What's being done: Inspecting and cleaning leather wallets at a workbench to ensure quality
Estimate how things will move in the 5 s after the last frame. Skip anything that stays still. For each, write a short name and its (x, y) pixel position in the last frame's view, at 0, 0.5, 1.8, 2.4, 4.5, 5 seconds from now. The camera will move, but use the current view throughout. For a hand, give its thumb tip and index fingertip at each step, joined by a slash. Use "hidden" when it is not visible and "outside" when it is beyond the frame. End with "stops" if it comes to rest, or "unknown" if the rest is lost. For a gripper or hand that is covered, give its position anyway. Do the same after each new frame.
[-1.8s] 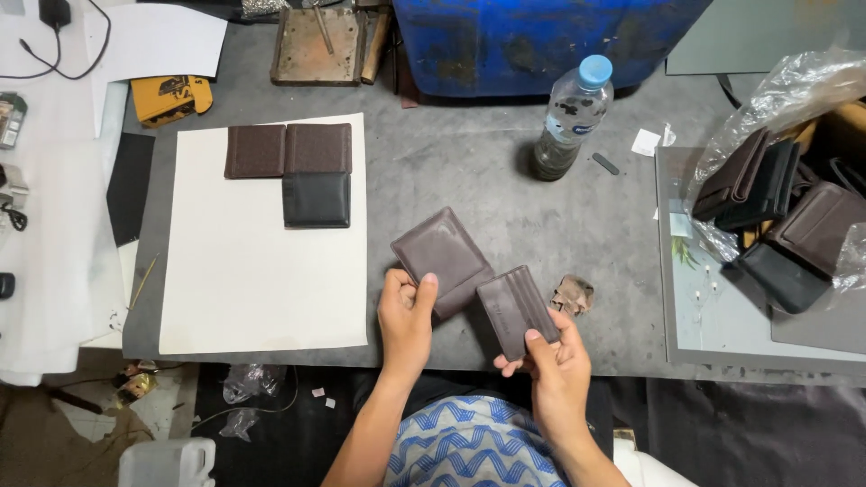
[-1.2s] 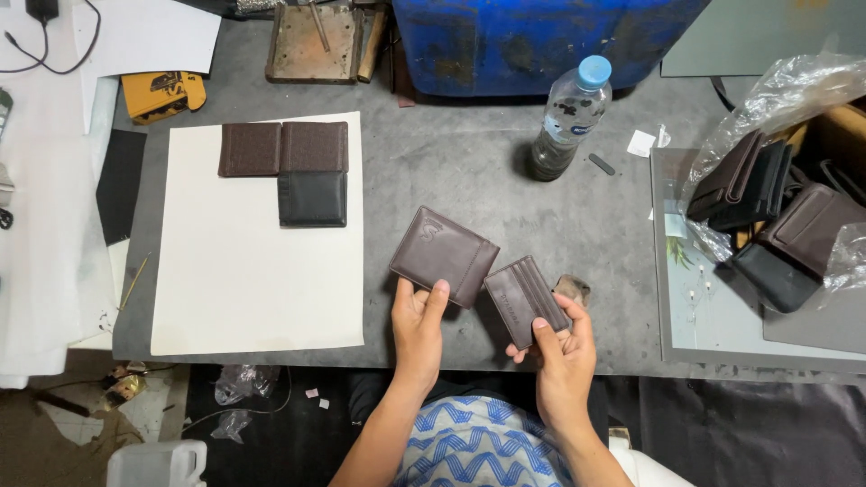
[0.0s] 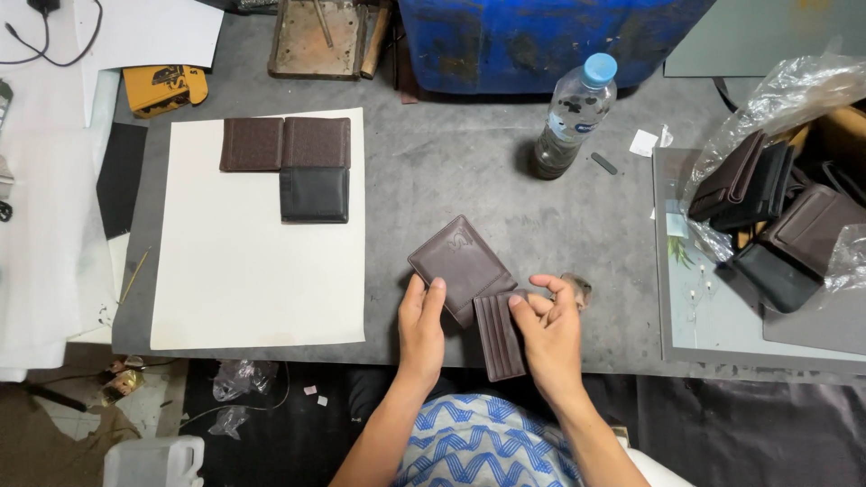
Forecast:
brown leather bifold wallet: (461, 268) (464, 270) (477, 268) (457, 263) (494, 246) (459, 258)
brown leather card holder insert: (506, 334) (513, 326) (503, 333) (493, 316) (512, 304) (491, 320)
left hand: (440, 281)/(428, 256) (434, 292)/(431, 266) (448, 290)/(444, 264) (428, 283)/(441, 275) (512, 436)/(525, 458) (399, 233)/(457, 210)
right hand: (516, 302)/(532, 286) (525, 297)/(557, 285) (519, 297)/(543, 287) (510, 315)/(503, 312) (527, 300)/(524, 277) (507, 310)/(519, 272)

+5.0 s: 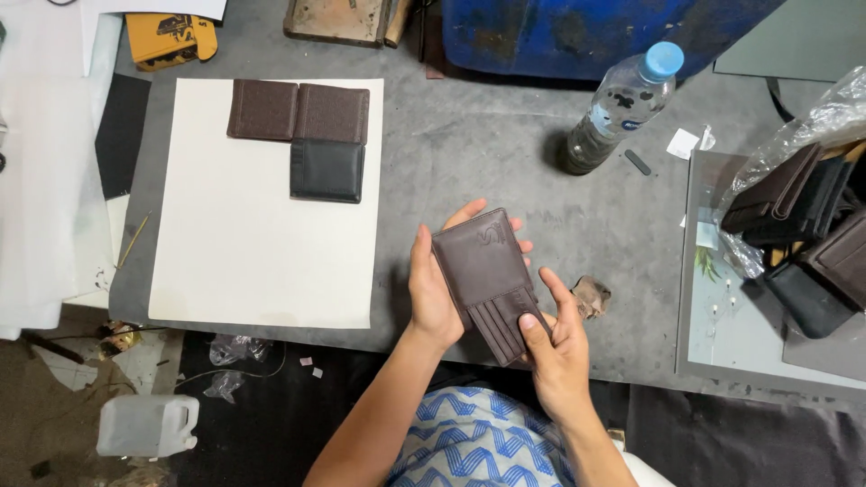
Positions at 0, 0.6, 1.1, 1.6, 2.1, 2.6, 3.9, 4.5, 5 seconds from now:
brown leather bifold wallet: (482, 257) (466, 271) (480, 289) (469, 281) (478, 283) (484, 284) (465, 274) (471, 287) (503, 310)
brown leather card holder insert: (509, 323) (492, 323) (495, 332) (488, 325) hidden hidden (489, 321) hidden hidden
small stained cleaning rag: (590, 296) (590, 296) (590, 296) (587, 284) (538, 295) (477, 308) (514, 267) (517, 300) (550, 301)
left hand: (422, 228)/(485, 205) (396, 245)/(466, 232) (407, 254)/(484, 236) (396, 253)/(465, 222) (412, 264)/(475, 229) (407, 271)/(484, 227) (384, 254)/(465, 209) (440, 246)/(461, 232) (474, 271)/(508, 253)
right hand: (528, 315)/(542, 274) (515, 340)/(531, 289) (508, 330)/(527, 292) (589, 293)/(585, 275) (508, 315)/(491, 297) (495, 327)/(480, 307) (524, 300)/(501, 282) (531, 291)/(515, 262) (545, 296)/(549, 271)

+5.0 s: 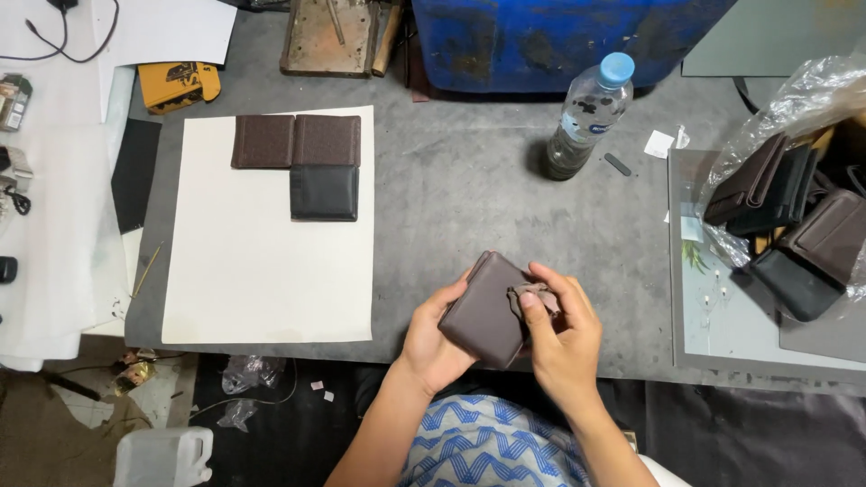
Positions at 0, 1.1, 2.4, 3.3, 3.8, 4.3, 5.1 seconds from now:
brown leather bifold wallet: (490, 310) (478, 301) (478, 311) (486, 284) (479, 297) stops
small stained cleaning rag: (533, 298) hidden hidden (562, 279) (529, 274) (485, 299) (503, 257)
left hand: (459, 274)/(491, 256) (454, 275)/(471, 242) (438, 291)/(427, 239) (489, 284)/(462, 260) (471, 285)/(442, 296) (472, 276)/(447, 289) (469, 273)/(448, 292)
right hand: (528, 293)/(531, 269) (490, 265)/(487, 261) (522, 313)/(518, 288) (543, 274)/(554, 262) (532, 280)/(530, 267) (502, 307)/(490, 294) (508, 265)/(498, 258)

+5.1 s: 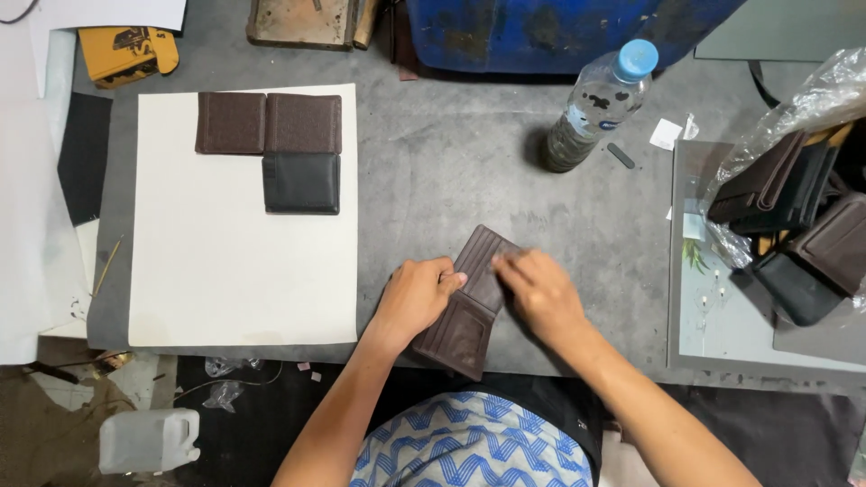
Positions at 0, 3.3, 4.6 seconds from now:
brown leather bifold wallet: (467, 302) (480, 265) (471, 300)
small stained cleaning rag: (498, 260) (549, 252) (732, 77)
clear plastic bottle with blue cap: (598, 107) (481, 216) (594, 124)
left hand: (461, 276)/(440, 296) (452, 261)/(432, 275) (463, 272)/(443, 294)
right hand: (503, 268)/(492, 261) (570, 229)/(564, 221) (736, 91)/(745, 52)

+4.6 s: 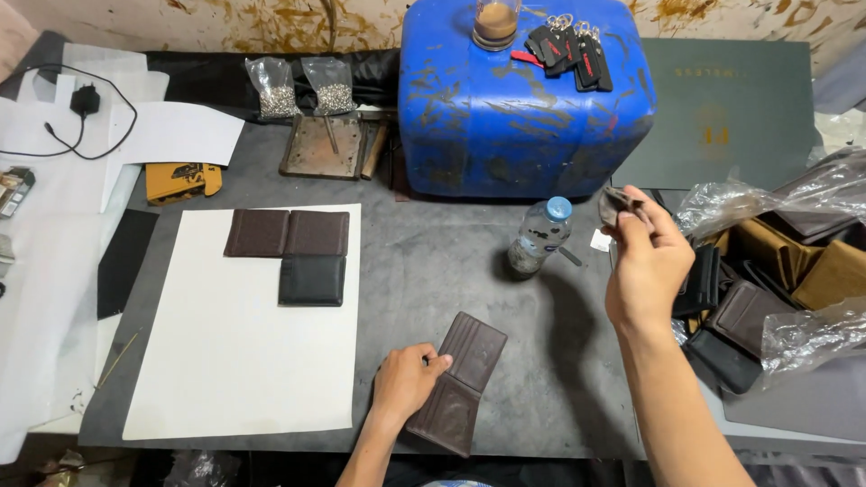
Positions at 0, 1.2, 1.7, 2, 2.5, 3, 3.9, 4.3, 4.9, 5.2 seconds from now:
small stained cleaning rag: (618, 207) (483, 361) (470, 367) (468, 365) (488, 317) (490, 360) (456, 367) (454, 369) (480, 321) (477, 327)
right hand: (622, 215)/(623, 193) (493, 375)/(476, 364) (485, 369)/(469, 360) (482, 364)/(466, 358) (501, 334)/(486, 326) (501, 369)/(487, 355) (468, 372)/(457, 368) (466, 372)/(457, 366) (487, 336)/(480, 328) (489, 337)/(478, 331)

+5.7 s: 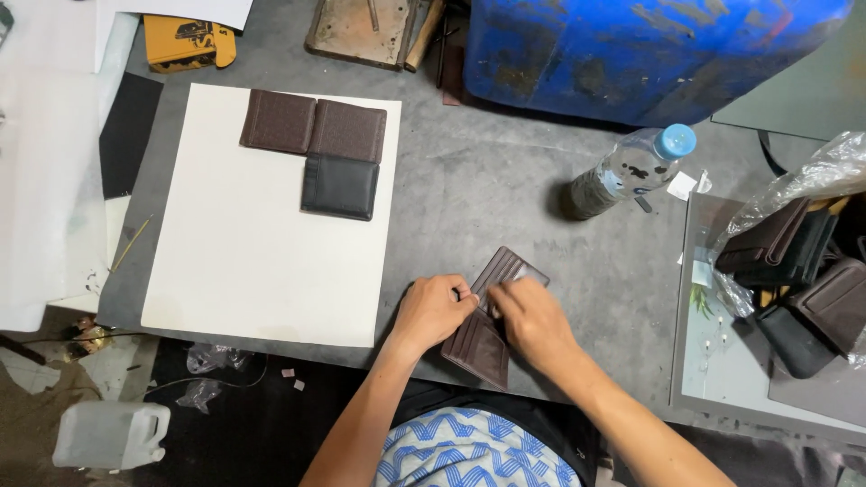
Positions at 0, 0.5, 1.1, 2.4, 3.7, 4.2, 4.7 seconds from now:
small stained cleaning rag: (491, 300) (488, 307) (485, 301) (516, 255) (504, 259) (488, 285) (490, 295)
right hand: (505, 296)/(494, 290) (500, 309)/(490, 304) (502, 293)/(493, 287) (524, 269)/(512, 261) (517, 269)/(505, 261) (493, 288)/(482, 285) (505, 298)/(492, 288)

